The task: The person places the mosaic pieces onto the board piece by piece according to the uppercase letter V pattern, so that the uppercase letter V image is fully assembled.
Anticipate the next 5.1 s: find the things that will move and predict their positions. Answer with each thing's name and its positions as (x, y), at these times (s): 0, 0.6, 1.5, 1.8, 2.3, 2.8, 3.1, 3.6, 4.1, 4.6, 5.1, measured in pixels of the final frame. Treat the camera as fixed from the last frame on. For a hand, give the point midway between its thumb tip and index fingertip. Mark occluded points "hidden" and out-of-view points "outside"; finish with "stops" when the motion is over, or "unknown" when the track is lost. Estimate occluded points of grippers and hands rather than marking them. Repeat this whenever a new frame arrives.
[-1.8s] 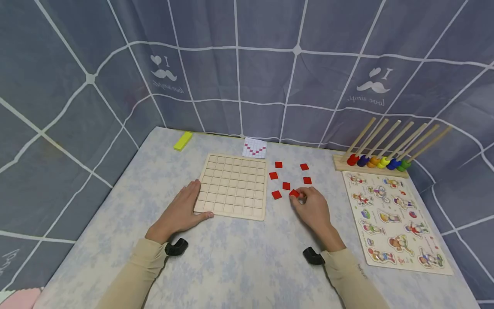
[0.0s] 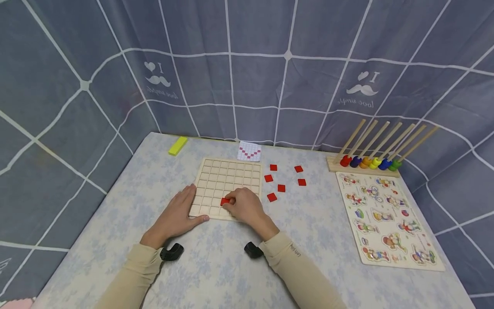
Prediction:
red square mosaic tile: (272, 197) (272, 197) (272, 197) (272, 197) (272, 197) (270, 200) (271, 199) (271, 198) (253, 194) (223, 194) (217, 193)
right hand: (221, 203) (221, 203) (253, 196) (271, 198) (271, 200) (272, 204) (271, 203) (272, 202) (254, 198) (223, 196) (217, 195)

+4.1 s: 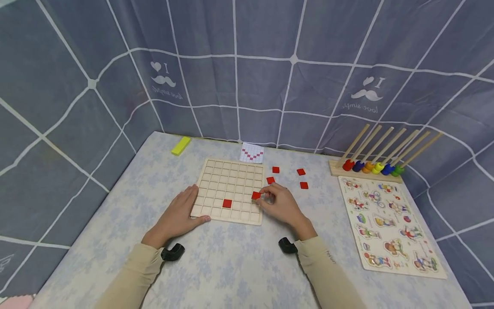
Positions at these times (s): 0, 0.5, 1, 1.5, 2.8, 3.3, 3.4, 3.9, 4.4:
red square mosaic tile: (255, 196) (225, 195) (220, 194) stops
right hand: (256, 200) (225, 197) (220, 196) (218, 196) (283, 192) stops

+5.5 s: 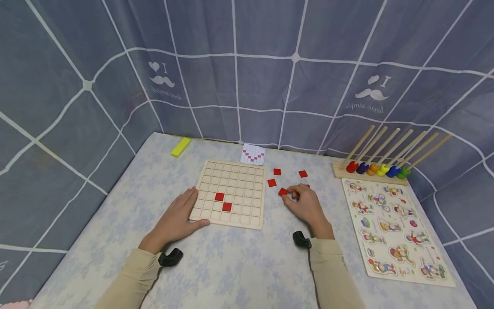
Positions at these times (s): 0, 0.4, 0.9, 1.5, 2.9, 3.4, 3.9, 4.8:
red square mosaic tile: (283, 192) (263, 188) (221, 184) (212, 186) stops
right hand: (283, 196) (263, 191) (222, 186) (212, 187) (303, 188) stops

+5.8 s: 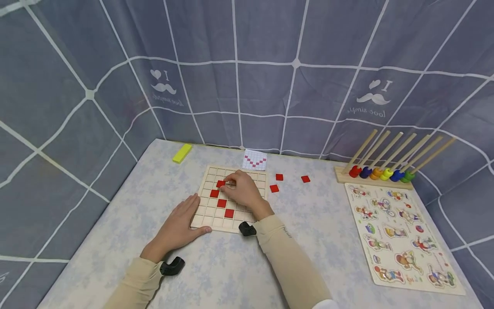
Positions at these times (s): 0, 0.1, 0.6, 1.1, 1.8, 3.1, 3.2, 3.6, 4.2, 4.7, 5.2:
red square mosaic tile: (221, 184) (215, 184) (208, 184) stops
red square mosaic tile: (274, 188) (274, 188) (274, 188) (274, 188) (274, 188) (266, 190) (261, 190) (243, 203) (240, 206) stops
right hand: (219, 185) (214, 184) (208, 184) (206, 184) (275, 186) (266, 193) (262, 194) (243, 205) (241, 207) stops

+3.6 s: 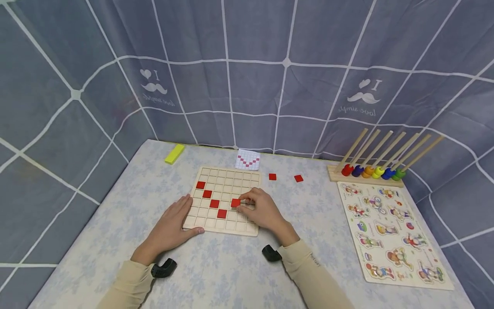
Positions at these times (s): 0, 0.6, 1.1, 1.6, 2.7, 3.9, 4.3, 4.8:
red square mosaic tile: (299, 178) (299, 178) (299, 178) (299, 178) (299, 178) (284, 183) (263, 189) (245, 197)
right hand: (235, 205) (234, 208) (232, 208) (231, 207) (296, 181) (285, 186) (263, 191) (245, 199)

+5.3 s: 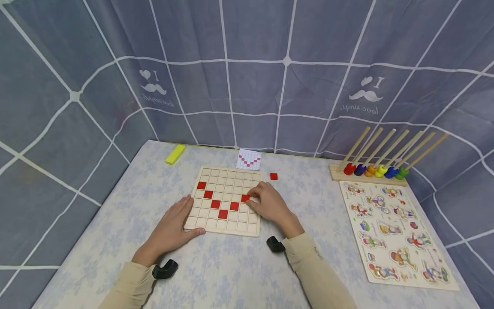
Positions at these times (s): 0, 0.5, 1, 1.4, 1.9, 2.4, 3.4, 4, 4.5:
red square mosaic tile: (274, 176) (274, 176) (274, 176) (274, 176) (274, 176) (274, 177) (261, 189) (256, 191) (255, 192)
right hand: (245, 200) (243, 199) (255, 184) (273, 175) (274, 175) (273, 178) (260, 190) (254, 193) (254, 193)

